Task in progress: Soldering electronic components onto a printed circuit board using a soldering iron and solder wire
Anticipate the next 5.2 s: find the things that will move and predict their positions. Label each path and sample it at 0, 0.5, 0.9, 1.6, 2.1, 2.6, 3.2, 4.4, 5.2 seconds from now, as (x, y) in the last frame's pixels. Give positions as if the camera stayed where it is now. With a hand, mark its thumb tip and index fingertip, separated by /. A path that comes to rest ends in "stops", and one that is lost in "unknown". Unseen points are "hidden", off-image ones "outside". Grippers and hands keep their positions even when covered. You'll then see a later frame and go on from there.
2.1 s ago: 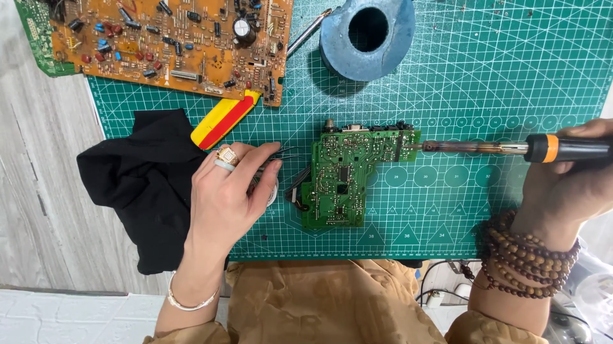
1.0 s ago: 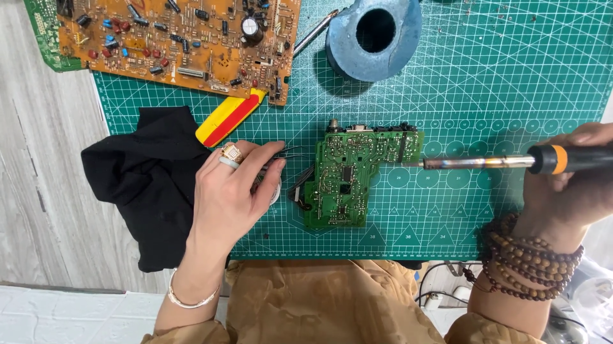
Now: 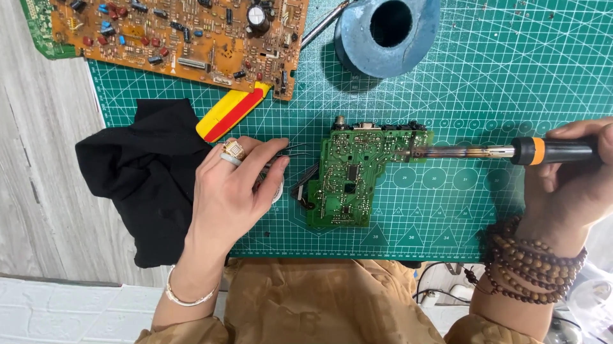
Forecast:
soldering iron with black and orange handle: (534, 151) (529, 149) (520, 150) (517, 150) (520, 150) (524, 149) stops
right hand: (612, 137)/(583, 142) (607, 136)/(572, 144) (604, 133)/(561, 142) (599, 132)/(555, 142) (598, 133)/(561, 142) stops

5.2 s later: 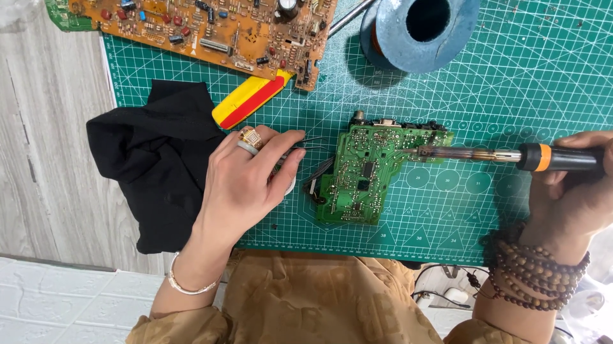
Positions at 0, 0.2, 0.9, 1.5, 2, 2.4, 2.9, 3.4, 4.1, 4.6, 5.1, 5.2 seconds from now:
soldering iron with black and orange handle: (541, 157) (540, 157) (538, 156) (539, 155) (580, 151) (593, 135) outside outside outside outside stops
blue spool of copper wire: (419, 31) (419, 31) (419, 31) (419, 31) (419, 31) (419, 31) (419, 31) (419, 31) (419, 31) (419, 31) (426, 14) (452, 40)
yellow and red screwdriver: (278, 81) (278, 81) (278, 81) (278, 81) (278, 81) (278, 81) (278, 81) (278, 81) (278, 81) (278, 81) (249, 70) (249, 75)
thin metal tweezers: (299, 143) (300, 144) (299, 143) (298, 143) (298, 143) (284, 144) (276, 151) (273, 134) (280, 133) (275, 133) (265, 136) (265, 136)
left hand: (300, 150)/(301, 136) (300, 150)/(301, 136) (300, 148)/(301, 135) (300, 149)/(301, 135) (299, 150)/(300, 135) (291, 147)/(288, 133) (285, 150)/(281, 132) (278, 136)/(283, 120) (288, 134)/(289, 118) (288, 141)/(282, 110) (281, 145)/(276, 117) (277, 145)/(275, 118)
right hand: outside/(579, 150) outside/(578, 150) outside/(579, 149) outside/(577, 148) outside/(610, 144) outside outside outside outside outside/(612, 36) (395, 44)/outside (420, 67)/outside

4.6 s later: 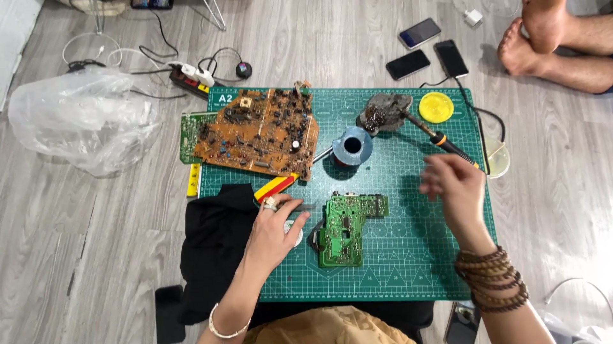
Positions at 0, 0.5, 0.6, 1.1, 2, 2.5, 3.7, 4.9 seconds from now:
blue spool of copper wire: (351, 148) (357, 155) (368, 160) (376, 183) (435, 216) (462, 227) (458, 211) (458, 211)
short piece of thin copper wire: hidden hidden hidden hidden hidden hidden (395, 246) (405, 267)
left hand: (308, 214)/(302, 203) (303, 219)/(299, 208) (301, 220)/(298, 209) (296, 216)/(293, 202) (332, 132)/(329, 127) (335, 122)/(331, 116) (378, 246)/(376, 239) (403, 270)/(400, 259)
right hand: (430, 157)/(427, 157) (349, 165)/(359, 129) (360, 171)/(367, 133) (374, 196)/(379, 152) (425, 227)/(452, 189) (445, 238)/(481, 202) (396, 263)/(399, 250) (405, 271)/(418, 270)

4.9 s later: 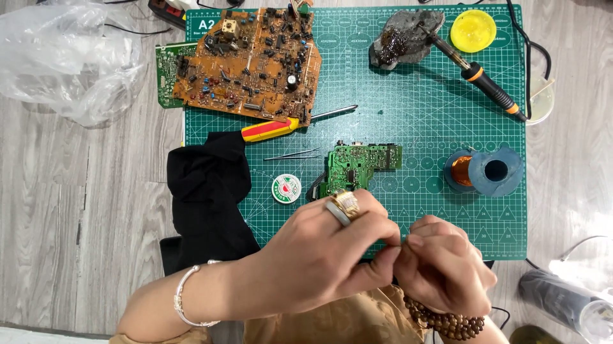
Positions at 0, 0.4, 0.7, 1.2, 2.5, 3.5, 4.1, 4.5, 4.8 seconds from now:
short piece of thin copper wire: (402, 243) (385, 237) (379, 240) (376, 236) (364, 251) (362, 247) (364, 252) (360, 254) (356, 254)
left hand: (396, 252)/(392, 242) (371, 255)/(378, 237) (372, 253)/(371, 241) (370, 245)/(364, 240) (353, 256)/(359, 245) (353, 247)/(349, 236) (358, 251)/(352, 241) (353, 250)/(347, 243) (351, 254)/(347, 244)
right hand: (404, 241)/(419, 244) (386, 237)/(392, 233) (379, 241)/(384, 237) (376, 237)/(384, 239) (368, 255)/(369, 249) (372, 247)/(375, 242) (374, 254)/(375, 250) (370, 256)/(371, 252) (363, 262)/(363, 254)

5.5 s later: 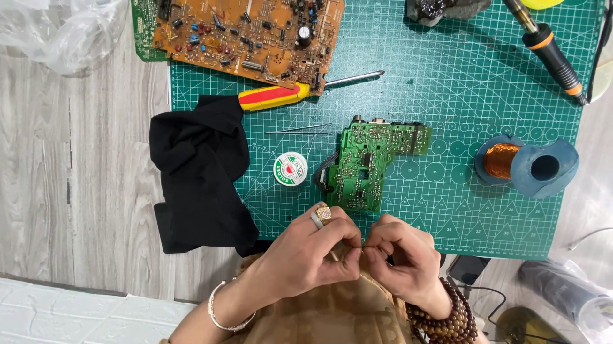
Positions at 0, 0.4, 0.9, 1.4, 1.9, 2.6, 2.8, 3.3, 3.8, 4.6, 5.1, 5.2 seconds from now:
short piece of thin copper wire: (363, 247) (357, 244) (353, 243) (357, 252) (362, 247) (360, 252) (359, 255) (356, 260) (363, 263) (370, 244) (368, 237) (368, 243)
left hand: (357, 252)/(353, 245) (353, 255)/(350, 246) (351, 250)/(349, 243) (346, 241)/(349, 230) (361, 247)/(360, 242) (352, 249)/(350, 243) (353, 251)/(351, 246) (347, 236)/(347, 238) (352, 241)/(358, 242) (364, 240)/(366, 233) (363, 246)/(368, 235) (364, 247)/(369, 241)
right hand: (366, 252)/(369, 246) (360, 251)/(364, 245) (357, 251)/(358, 244) (361, 254)/(364, 250) (362, 255)/(365, 250) (365, 259)/(365, 248) (360, 258)/(364, 255) (362, 248)/(366, 247) (373, 263)/(364, 252) (368, 248)/(372, 250) stops

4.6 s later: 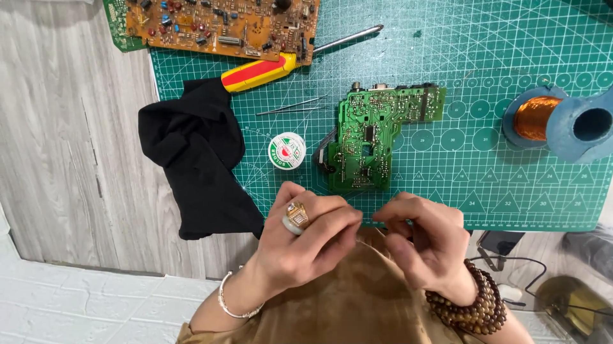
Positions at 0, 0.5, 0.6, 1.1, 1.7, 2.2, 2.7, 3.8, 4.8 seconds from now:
short piece of thin copper wire: (369, 227) (367, 220) (368, 226) (363, 222) (358, 230) (358, 230) (359, 231) (355, 233) (358, 236)
left hand: (361, 225)/(361, 218) (361, 230)/(365, 219) (361, 232)/(366, 225) (350, 225)/(350, 215) (352, 232)/(351, 222) (349, 232)/(351, 226) (348, 234)/(348, 226) (337, 235)/(337, 227) (340, 242)/(343, 233)
right hand: (369, 231)/(373, 233) (368, 228)/(364, 225) (365, 230)/(360, 228) (366, 229)/(375, 214) (364, 232)/(367, 228) (361, 229)/(367, 230) (366, 234)/(370, 228) (362, 232)/(372, 223) (375, 227)/(379, 227)

